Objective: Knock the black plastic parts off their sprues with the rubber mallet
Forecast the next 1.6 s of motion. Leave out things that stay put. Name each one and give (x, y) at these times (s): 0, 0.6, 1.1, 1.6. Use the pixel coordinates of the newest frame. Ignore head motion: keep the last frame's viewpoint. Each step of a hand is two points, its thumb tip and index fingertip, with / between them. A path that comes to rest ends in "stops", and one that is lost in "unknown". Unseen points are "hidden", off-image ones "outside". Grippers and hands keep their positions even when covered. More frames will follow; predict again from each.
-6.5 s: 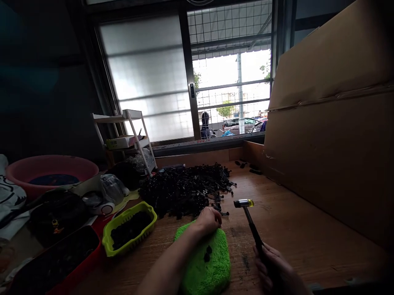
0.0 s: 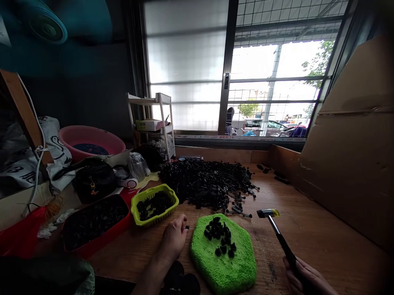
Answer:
left hand: (185, 229)/(188, 223) (210, 249)/(217, 253) (207, 239)/(210, 231) (198, 243)/(203, 243)

